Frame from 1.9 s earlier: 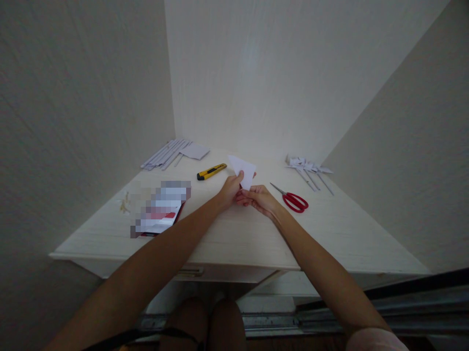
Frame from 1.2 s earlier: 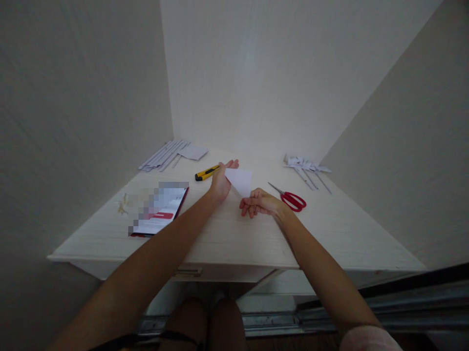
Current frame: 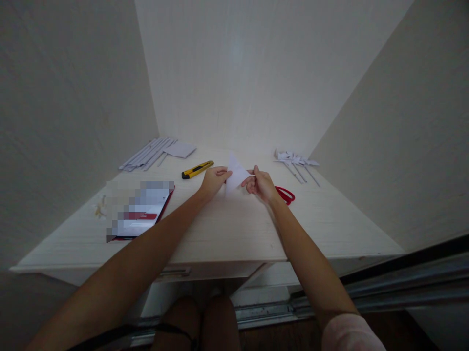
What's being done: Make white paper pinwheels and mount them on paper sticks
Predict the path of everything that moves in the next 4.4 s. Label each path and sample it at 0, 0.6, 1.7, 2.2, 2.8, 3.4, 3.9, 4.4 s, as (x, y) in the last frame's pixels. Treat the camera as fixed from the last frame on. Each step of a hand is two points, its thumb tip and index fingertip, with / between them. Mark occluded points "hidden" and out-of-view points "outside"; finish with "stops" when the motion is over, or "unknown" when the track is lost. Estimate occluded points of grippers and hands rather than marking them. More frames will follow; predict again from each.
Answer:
left hand: (233, 173)/(233, 172) (234, 173)/(235, 176) (234, 173)/(241, 171) (233, 176)/(234, 170) (240, 181)/(242, 173) (240, 181)/(242, 173) (240, 181)/(244, 176) (239, 180)/(242, 178)
right hand: (254, 164)/(243, 176) (245, 175)/(246, 185) (250, 175)/(245, 173) (248, 177)/(242, 168) (242, 176)/(242, 170) stops

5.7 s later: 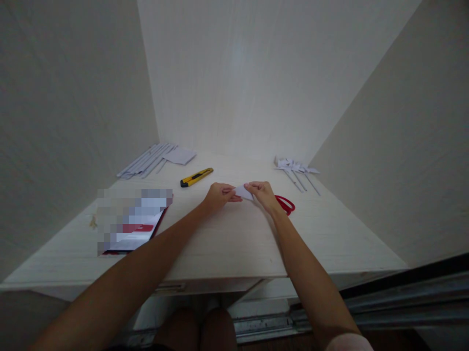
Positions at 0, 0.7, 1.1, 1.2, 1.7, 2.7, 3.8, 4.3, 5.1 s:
white paper square: (243, 192) (238, 191) (236, 185) (236, 186) (234, 196) hidden hidden hidden (236, 207)
left hand: (240, 192)/(241, 192) (232, 193)/(234, 193) (227, 189)/(228, 190) (228, 188)/(229, 189) (226, 191)/(227, 194) (236, 206)/(236, 207) (251, 192)/(253, 183) (252, 203)/(248, 193) (233, 213)/(234, 202)
right hand: (244, 185)/(243, 190) (243, 196)/(243, 203) (259, 177)/(254, 188) (249, 181)/(245, 189) (242, 197)/(247, 206) (240, 211)/(232, 200) (248, 209)/(243, 197) stops

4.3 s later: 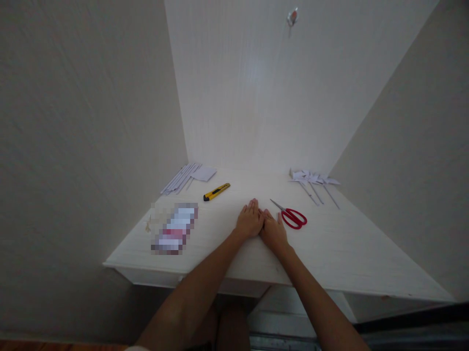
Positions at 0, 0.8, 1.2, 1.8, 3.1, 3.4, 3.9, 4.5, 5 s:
white paper square: hidden (249, 219) (252, 220) (252, 220) (252, 207) (254, 204) (252, 198) stops
left hand: (264, 216)/(261, 206) (246, 225)/(248, 215) (250, 217)/(257, 212) (250, 233)/(250, 216) (255, 217)/(256, 199) (256, 216)/(256, 196) (254, 208)/(253, 191) stops
right hand: (261, 223)/(256, 211) (260, 220)/(256, 211) (259, 220)/(256, 211) (261, 221)/(257, 209) (257, 201)/(252, 197) (260, 198)/(255, 194) (258, 194)/(257, 191) stops

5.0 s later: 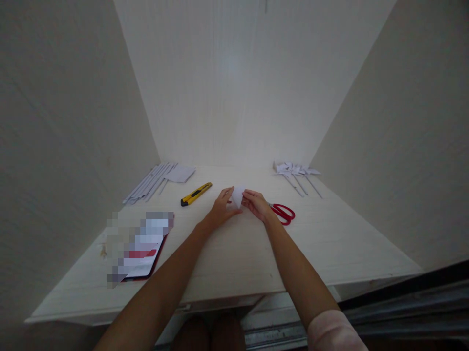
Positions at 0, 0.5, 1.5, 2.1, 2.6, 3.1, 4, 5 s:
left hand: (241, 209)/(237, 187) (235, 200)/(238, 186) (234, 202)/(235, 193) (237, 206)/(236, 194) (229, 202)/(237, 195) (230, 198)/(230, 205) (236, 200)/(232, 208) (234, 195)/(231, 205)

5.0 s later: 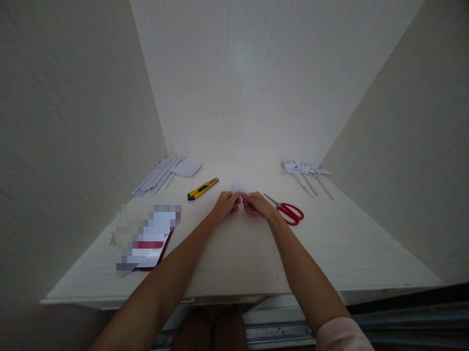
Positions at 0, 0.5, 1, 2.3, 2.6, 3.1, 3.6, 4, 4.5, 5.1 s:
white paper square: (237, 189) (236, 195) (236, 198) (236, 200) (236, 195) (236, 192) (238, 190) (242, 189) (245, 190) (239, 188)
left hand: (242, 192)/(239, 202) (238, 191)/(233, 199) (222, 184)/(226, 187) (230, 184)/(234, 191) (230, 182)/(235, 194) (234, 186)/(233, 201) (238, 189)/(239, 190) (243, 194)/(239, 182) (242, 192)/(239, 186) (232, 185)/(234, 187)
right hand: (242, 193)/(245, 205) (242, 200)/(251, 210) (241, 203)/(251, 213) (240, 204)/(248, 213) (242, 200)/(249, 210) (242, 196)/(246, 205) (244, 194)/(247, 203) (244, 194)/(245, 200) (243, 194)/(242, 199) (239, 201)/(236, 205)

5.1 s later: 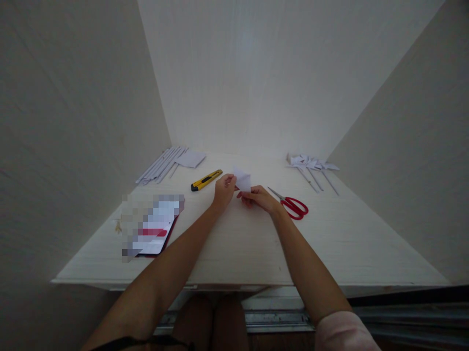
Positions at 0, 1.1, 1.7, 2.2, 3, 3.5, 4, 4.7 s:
left hand: (236, 177)/(237, 179) (239, 181)/(239, 182) (255, 196)/(246, 177) (255, 195)/(247, 177) (249, 187)/(242, 174) (248, 186)/(242, 173) (229, 171)/(233, 178) (232, 176)/(230, 184)
right hand: (242, 194)/(239, 198) (247, 190)/(244, 189) (250, 185)/(251, 188) (250, 184)/(252, 187) (252, 186)/(248, 184) (252, 185)/(248, 185) (253, 184)/(252, 184) (255, 184)/(254, 181)

